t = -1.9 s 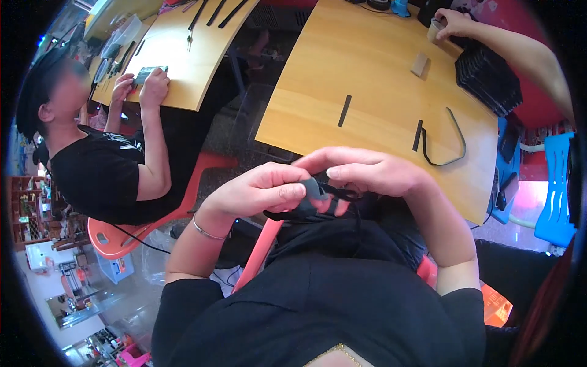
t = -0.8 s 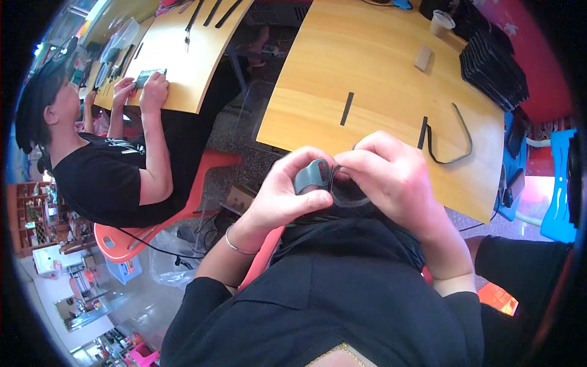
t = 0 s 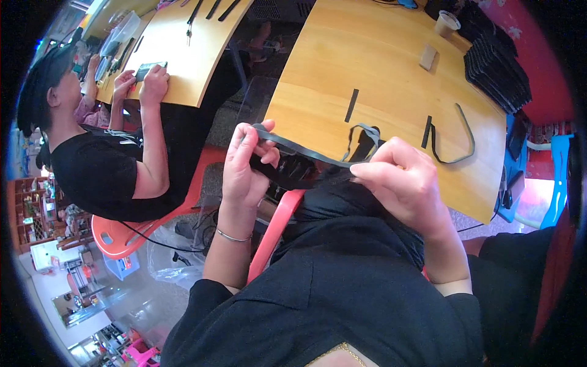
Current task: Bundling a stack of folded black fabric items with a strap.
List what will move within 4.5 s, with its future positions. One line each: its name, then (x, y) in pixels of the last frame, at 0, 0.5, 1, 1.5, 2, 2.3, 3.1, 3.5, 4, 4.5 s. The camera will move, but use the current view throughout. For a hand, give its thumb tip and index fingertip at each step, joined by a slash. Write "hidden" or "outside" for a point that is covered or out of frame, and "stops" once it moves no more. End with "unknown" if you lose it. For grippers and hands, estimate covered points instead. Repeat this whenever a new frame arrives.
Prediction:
narrow black strap with slanted ends: hidden hidden hidden (298, 213) (301, 175) (304, 179) (325, 196) (323, 177) (379, 183) (416, 192)
wide black fabric strip: (293, 147) (271, 179) (251, 206) (256, 201) (250, 213) (252, 219) (274, 219) (265, 202) (254, 194) (254, 196)
left hand: (251, 125)/(254, 132) (270, 169)/(263, 165) (241, 174)/(236, 173) (272, 195)/(272, 172) (231, 177)/(236, 176) (234, 184)/(238, 186) (256, 224)/(263, 223) (234, 181)/(241, 189) (190, 167)/(198, 173) (151, 165)/(158, 167)
right hand: (368, 175)/(370, 171) (307, 185)/(311, 164) (294, 218)/(304, 228) (257, 164)/(251, 182) (354, 115)/(311, 123) (366, 118)/(340, 142) (404, 107)/(404, 154) (419, 113)/(418, 142) (468, 131)/(463, 153) (499, 165)/(495, 180)

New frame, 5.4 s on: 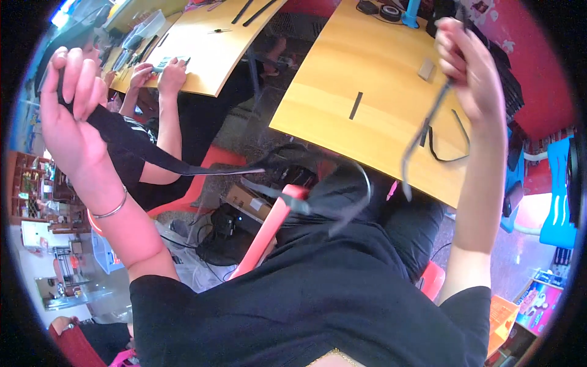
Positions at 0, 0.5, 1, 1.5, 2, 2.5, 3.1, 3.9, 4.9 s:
narrow black strap with slanted ends: (433, 110) (356, 61) stops
wide black fabric strip: (151, 154) (154, 126) (177, 125) (190, 65) (285, 74) (218, 119) hidden hidden hidden
notched black strap: (339, 216) (282, 224) (300, 230) (319, 159) (328, 153) (365, 133) (381, 147) (332, 132) (323, 101)
short black strip: hidden (316, 201) (322, 211) (377, 126) (367, 127) (400, 130) (407, 161) (355, 154) (410, 111)
right hand: (457, 24)/(441, 24) (380, 40)/(396, 32) (277, 160)/(253, 152) (326, 49)/(321, 75) (316, 59)/(318, 59) (389, 87)/(385, 100) (419, 109)/(404, 118) (353, 134)/(349, 132) (487, 123)/(483, 117)

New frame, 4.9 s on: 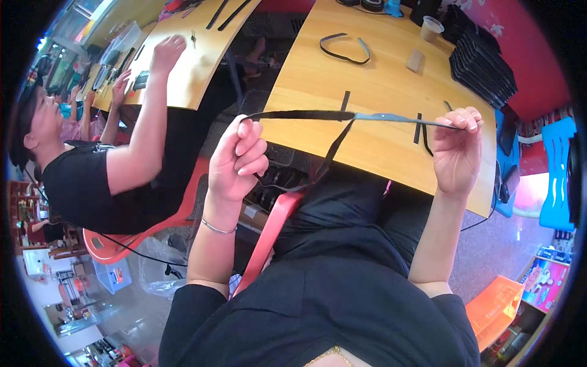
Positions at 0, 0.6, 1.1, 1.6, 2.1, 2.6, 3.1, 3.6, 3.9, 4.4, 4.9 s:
thin black strap: (429, 151) (429, 151) (429, 151) (429, 151) (429, 151) (429, 151) (429, 151) (429, 151) (429, 151) (429, 151) (469, 146)
notched black strap: (307, 116) (269, 126) (223, 107) (204, 119) (160, 159) (202, 130) (289, 164) (369, 168) (377, 170) (460, 176) (497, 210)
short black strip: (404, 119) (400, 137) (475, 178) (378, 145) (215, 140) hidden hidden hidden hidden hidden hidden
left hand: (241, 121)/(241, 132) (196, 119)/(206, 119) (187, 125)/(189, 132) (184, 142)/(188, 112) (148, 195)/(147, 165) (195, 159)/(195, 132) (262, 140)/(290, 161) (361, 167)/(356, 166) (363, 175)/(366, 167) (327, 81)/(339, 85) (423, 132)/(431, 121)
right hand: (486, 123)/(482, 117) (508, 141)/(508, 139) (530, 154)/(529, 155) (449, 67)/(426, 56) (201, 88)/(202, 90) (208, 110)/(202, 130) (309, 170)/(309, 165) (384, 163)/(378, 159) (385, 163)/(382, 173) (530, 173)/(523, 175) (522, 190)/(512, 178)

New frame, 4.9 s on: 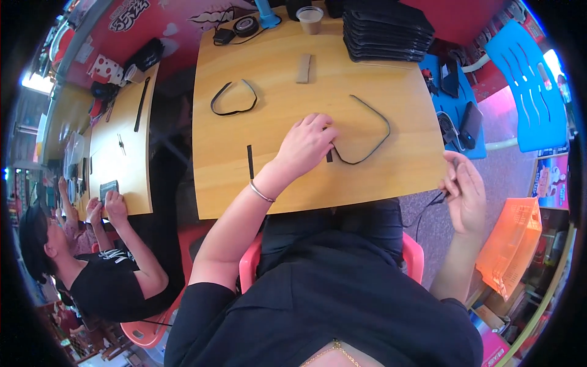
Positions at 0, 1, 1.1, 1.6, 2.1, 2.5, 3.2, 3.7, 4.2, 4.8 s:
thin black strap: (383, 140) (291, 122) (276, 126) (257, 138) (256, 138) (260, 133) (265, 128) (269, 123) (274, 123) (280, 118)
notched black strap: (438, 196) (453, 179) (444, 161) (336, 147) (336, 145) (338, 143) (336, 143) (339, 143) (346, 146) (345, 146)
left hand: (335, 143)/(338, 129) (309, 125)/(306, 123) (302, 130)/(297, 127) (294, 139)/(287, 136) (296, 141)/(294, 133) (295, 140)/(298, 132) unknown
right hand: (465, 161)/(448, 152) (494, 121)/(496, 117) (457, 106)/(462, 106) (334, 136)/(329, 125) (319, 143)/(317, 123) (318, 140)/(314, 120) (316, 141)/(311, 118) (320, 142)/(315, 119) (323, 144)/(317, 131) (321, 144)/(317, 136)

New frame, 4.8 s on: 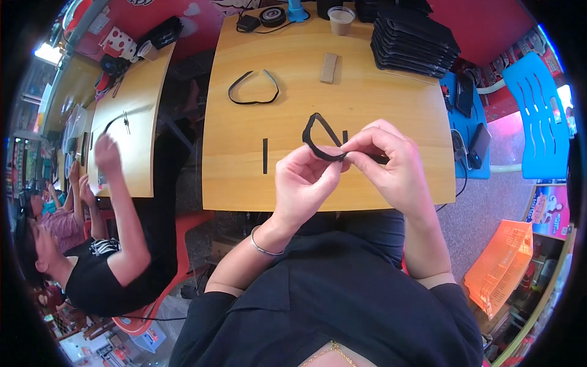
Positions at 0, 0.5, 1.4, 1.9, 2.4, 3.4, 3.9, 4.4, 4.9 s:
thin black strap: (312, 119) (296, 136) (276, 178) (283, 194) (355, 195) (272, 164) (253, 142) (254, 126) (271, 125)
notched black strap: (379, 159) (376, 166) (396, 205) (395, 212) (442, 230) (408, 192) (372, 140) (373, 126) (390, 118)
left hand: (340, 160)/(343, 148) (329, 160)/(333, 152) (339, 165)/(339, 159) (339, 192)/(325, 138) (326, 177)/(378, 138) (238, 143)/(263, 126) (198, 138)/(210, 123) (208, 124)/(213, 118) (231, 122)/(232, 121)
right hand: (354, 153)/(352, 145) (354, 165)/(358, 144) (352, 154)/(362, 157) (365, 172)/(374, 175) (416, 245)/(428, 239) (448, 200)/(445, 194) (429, 142)/(427, 142) (429, 128)/(427, 125) (427, 117)/(428, 111)

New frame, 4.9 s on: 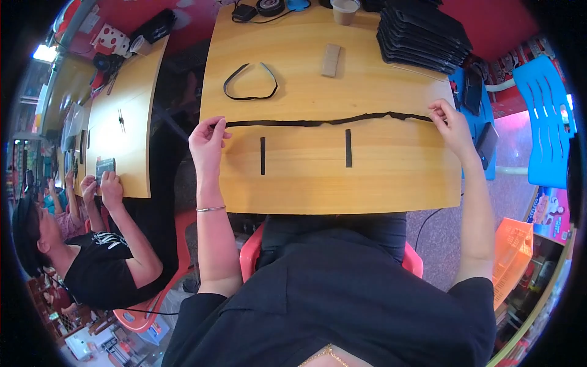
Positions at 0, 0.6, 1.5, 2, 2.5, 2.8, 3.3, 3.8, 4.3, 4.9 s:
thin black strap: (266, 123) (276, 151) (276, 151) (276, 151) (276, 151) (253, 135) (232, 153) (231, 150) (232, 145) (215, 153)
narrow black strap with slanted ends: (249, 98) (249, 98) (192, 178) hidden hidden hidden hidden hidden hidden hidden
notched black strap: (394, 116) (381, 107) (381, 107) (381, 107) (381, 107) (375, 118) (352, 146) stops
left hand: (225, 119)/(226, 117) (235, 101)/(237, 87) (186, 195)/(184, 192) (189, 172)/(189, 168) (279, 149)/(285, 131) (249, 134)/(249, 132) (238, 149)/(219, 157) (249, 147)/(221, 155) (254, 146)/(227, 139) (254, 153)/(261, 145)
right hand: (434, 115)/(435, 108) (431, 117)/(433, 105) (426, 131)/(426, 121) (439, 133)/(441, 119) (406, 108)/(400, 88) (407, 116)/(408, 111) (374, 140)/(384, 143) (369, 140)/(388, 143) (368, 141)/(386, 138) (367, 146)/(354, 142)

